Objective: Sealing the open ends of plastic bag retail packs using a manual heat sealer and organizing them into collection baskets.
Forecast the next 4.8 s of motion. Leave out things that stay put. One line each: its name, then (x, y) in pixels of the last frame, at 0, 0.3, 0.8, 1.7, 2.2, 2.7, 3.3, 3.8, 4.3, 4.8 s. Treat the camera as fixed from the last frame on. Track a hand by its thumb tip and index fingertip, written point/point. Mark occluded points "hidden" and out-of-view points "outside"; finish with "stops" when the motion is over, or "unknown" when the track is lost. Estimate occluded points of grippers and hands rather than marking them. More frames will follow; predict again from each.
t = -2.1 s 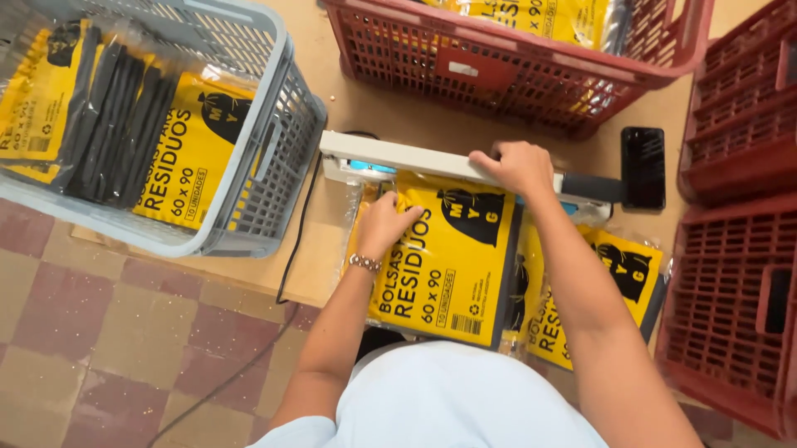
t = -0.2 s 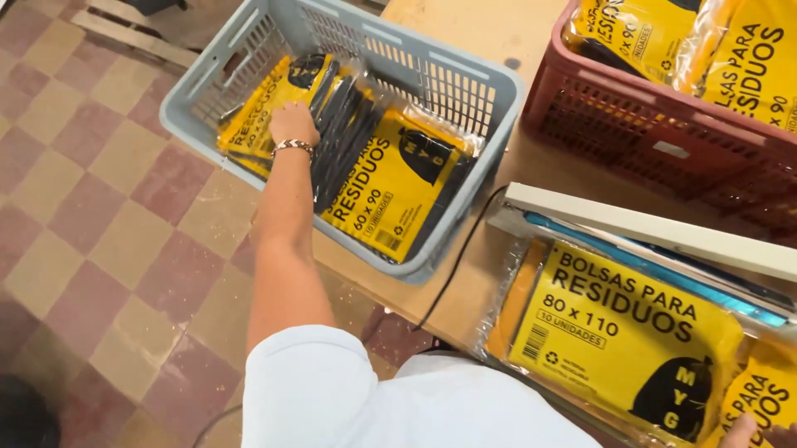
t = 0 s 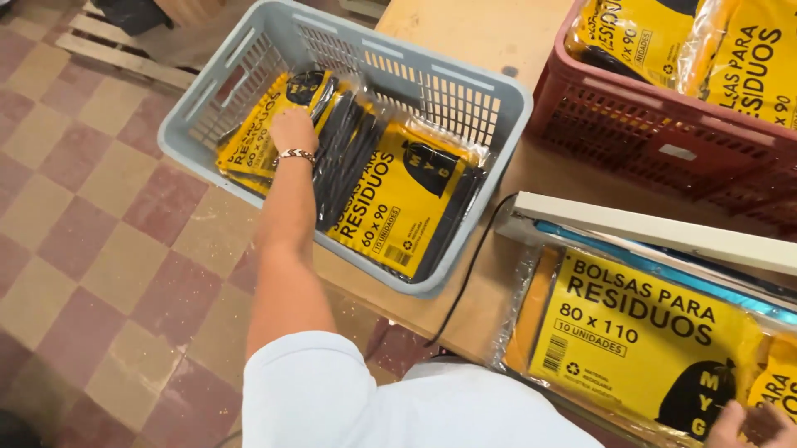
white manual heat sealer with lever arm: (679, 246) (679, 246) (679, 246) (679, 246) (679, 246) (679, 246) (731, 260) (662, 255) (679, 262) (667, 261)
yellow 60x90 trash bag pack: (286, 118) (283, 60) (640, 280) (625, 355) (616, 348) (616, 344) (611, 339) (610, 342) (642, 350) (642, 350)
left hand: (304, 120)/(300, 122) (279, 88)/(276, 95) (620, 381)/(615, 344) (573, 268)/(577, 271) (562, 247)/(558, 244) (565, 246)/(560, 244) (564, 245)/(553, 246) (562, 248)/(551, 247) (564, 275)/(556, 262) (310, 162)/(294, 156)
right hand: (726, 404)/(753, 404) (602, 344)/(604, 323) (641, 319)/(654, 354) (732, 312)/(739, 309) (731, 303)/(724, 304) (734, 297)/(742, 291) (742, 252)/(739, 255) (678, 237)/(685, 249) (669, 243)/(690, 254) (670, 246)/(685, 257)

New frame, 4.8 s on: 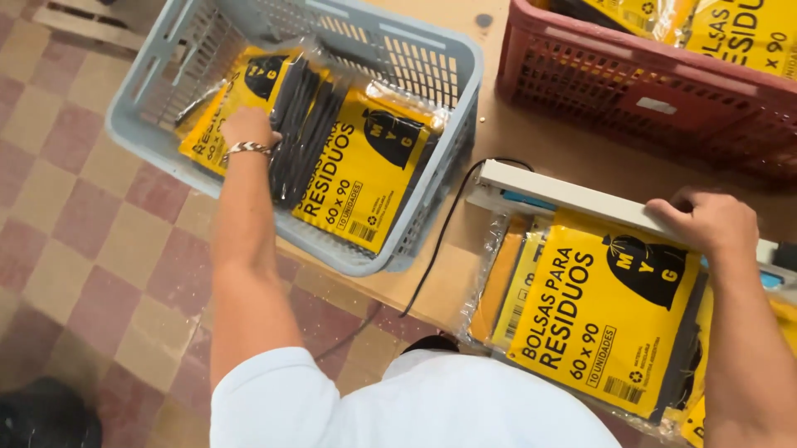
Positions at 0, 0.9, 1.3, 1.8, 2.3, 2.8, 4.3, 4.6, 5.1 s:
white manual heat sealer with lever arm: (648, 218) (673, 207) (673, 207) (673, 207) (673, 207) (673, 207) (643, 216) (655, 219) (648, 216)
yellow 60x90 trash bag pack: (608, 314) (591, 296) (576, 292) (774, 384) outside stops
yellow 60x90 trash bag pack: (367, 168) (358, 144) (360, 140) (359, 125) (531, 248) (599, 312) stops
left hand: (277, 132)/(260, 126) (345, 120)/(309, 106) (353, 126)/(330, 123) (346, 97)/(338, 98) (443, 278)/(405, 266) (563, 259)/(552, 255) (565, 236)/(547, 216) (418, 150)/(405, 158) (281, 125)/(265, 110)
right hand: (650, 202)/(669, 213) (652, 276)/(712, 285) (634, 278)/(660, 285) outside (670, 346)/(715, 275) (693, 311)/(700, 302) (652, 200)/(679, 212) (657, 198)/(680, 215) (654, 199)/(682, 222)

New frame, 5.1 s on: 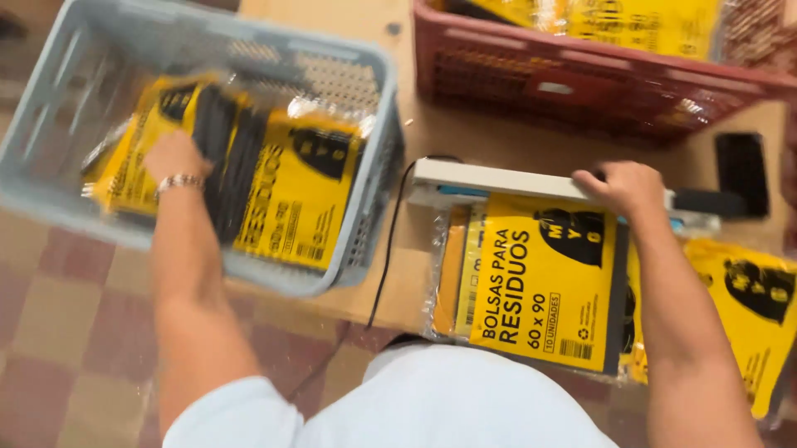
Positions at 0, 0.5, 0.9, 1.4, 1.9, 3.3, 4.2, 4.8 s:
white manual heat sealer with lever arm: (573, 190) (602, 176) (602, 176) (602, 176) (602, 176) (602, 176) (564, 181) (562, 187)
yellow 60x90 trash bag pack: (548, 284) (548, 284) (539, 276) (623, 293) hidden hidden hidden hidden
yellow 60x90 trash bag pack: (168, 143) (157, 96) (187, 111) (280, 225) (560, 283) (549, 276) (543, 276) (554, 277)
left hand: (208, 166)/(187, 154) (157, 124)/(155, 122) (113, 110)/(121, 124) (222, 261)/(182, 246) (564, 287)/(562, 275) (487, 201)/(476, 206) (480, 195)/(476, 203) (509, 228)/(490, 234)
right hand: (574, 175)/(602, 190) (603, 202)/(622, 199) (586, 253)/(608, 267) (691, 292)/(725, 293) (689, 282)/(668, 255) (628, 208)/(627, 216) (575, 164)/(593, 171) (571, 172)/(593, 181)

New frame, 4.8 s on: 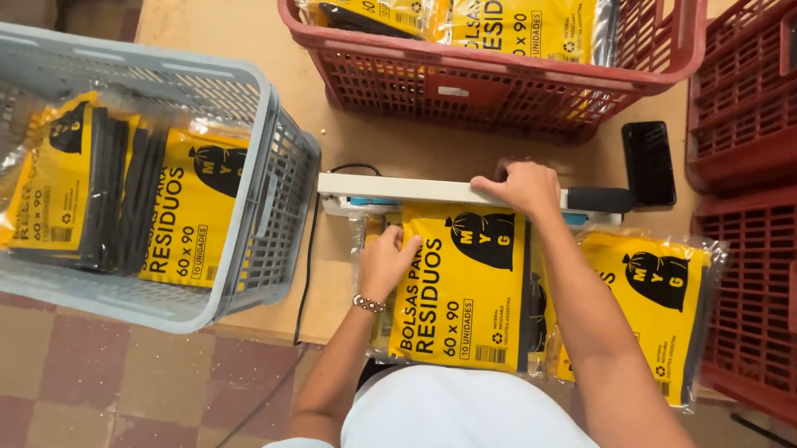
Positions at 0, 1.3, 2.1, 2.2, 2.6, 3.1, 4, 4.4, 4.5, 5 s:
white manual heat sealer with lever arm: (471, 194) (485, 183) stops
yellow 60x90 trash bag pack: (463, 286) (507, 298) hidden hidden hidden hidden hidden hidden hidden hidden
stack of yellow trash bag packs: hidden hidden (625, 326) (622, 328) (634, 351) outside outside outside outside outside
left hand: (420, 239)/(406, 245) (469, 277)/(470, 295) (635, 256)/(639, 226) (642, 259)/(637, 229) (664, 290)/(669, 281) outside outside outside outside outside
right hand: (472, 181)/(500, 186) (539, 316)/(569, 285) (656, 391)/(694, 419) (652, 382)/(665, 404) (641, 398)/(631, 385) (712, 434)/(731, 400) outside (414, 16)/(427, 19) (414, 26)/(434, 33) (463, 46)/(477, 46)

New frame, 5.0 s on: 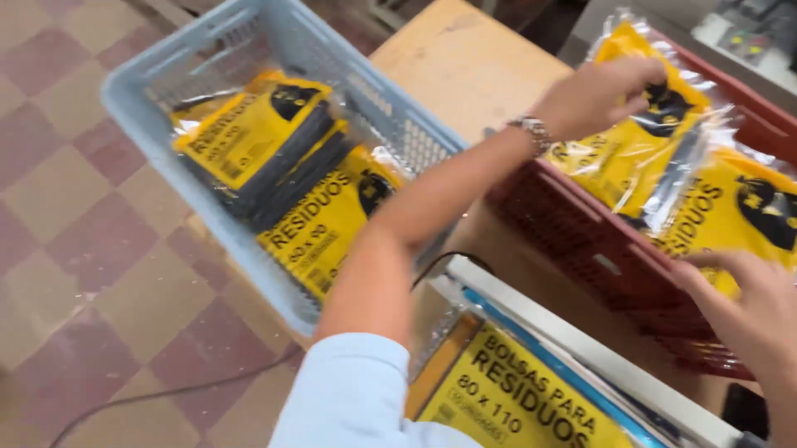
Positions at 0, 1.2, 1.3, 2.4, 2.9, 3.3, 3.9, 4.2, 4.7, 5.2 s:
white manual heat sealer with lever arm: (579, 355) (579, 355) (579, 355) (579, 355) (579, 355) (579, 355) (608, 372) (569, 356) (561, 354) (562, 352)
yellow 60x90 trash bag pack: hidden (259, 118) (313, 187) outside (500, 447) (516, 438) (520, 438) (511, 433) (519, 438) (524, 444)
left hand: (632, 102)/(652, 81) (244, 131)/(236, 119) (299, 260)/(285, 249) (464, 383)/(446, 355) (476, 336)/(474, 336) (484, 323)/(481, 323) (486, 320)/(484, 331) (481, 320)/(477, 328) (499, 359)/(480, 355) (514, 391)/(487, 365)
right hand: (673, 267)/(680, 270) (390, 420)/(424, 335) outside/(459, 346) outside (592, 415)/(597, 414) (617, 404)/(625, 405) (621, 343)/(645, 357) (591, 349)/(603, 358) stops

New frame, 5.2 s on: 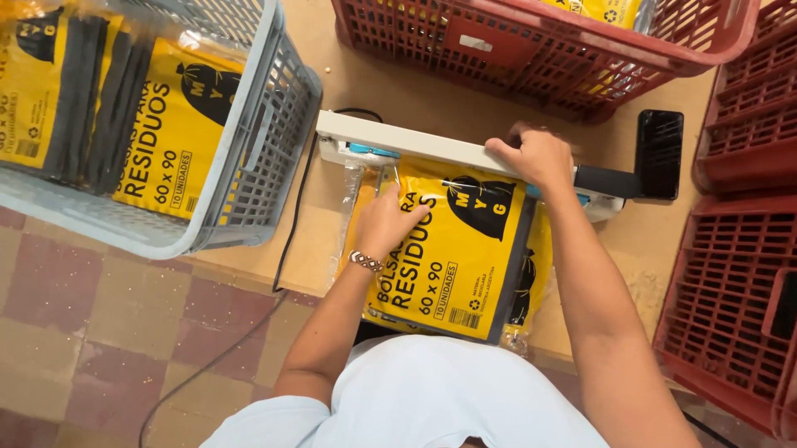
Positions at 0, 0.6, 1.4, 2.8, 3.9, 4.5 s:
white manual heat sealer with lever arm: (473, 157) (496, 145) (491, 139) (504, 144) (481, 160) (478, 146)
yellow 60x90 trash bag pack: (451, 249) (454, 245) (578, 288) (605, 286) stops
yellow 60x90 trash bag pack: (426, 334) (426, 334) (434, 258) (447, 242) stops
left hand: (431, 211)/(405, 201) (421, 203)/(406, 193) (409, 230)/(392, 213) (384, 161)/(388, 164) (416, 204)/(398, 205) (426, 195)/(396, 198)
right hand: (487, 142)/(510, 147) (512, 153)/(522, 153) (613, 288)/(655, 281) (498, 130)/(518, 131) (481, 134)/(508, 148) (491, 120)/(508, 141)

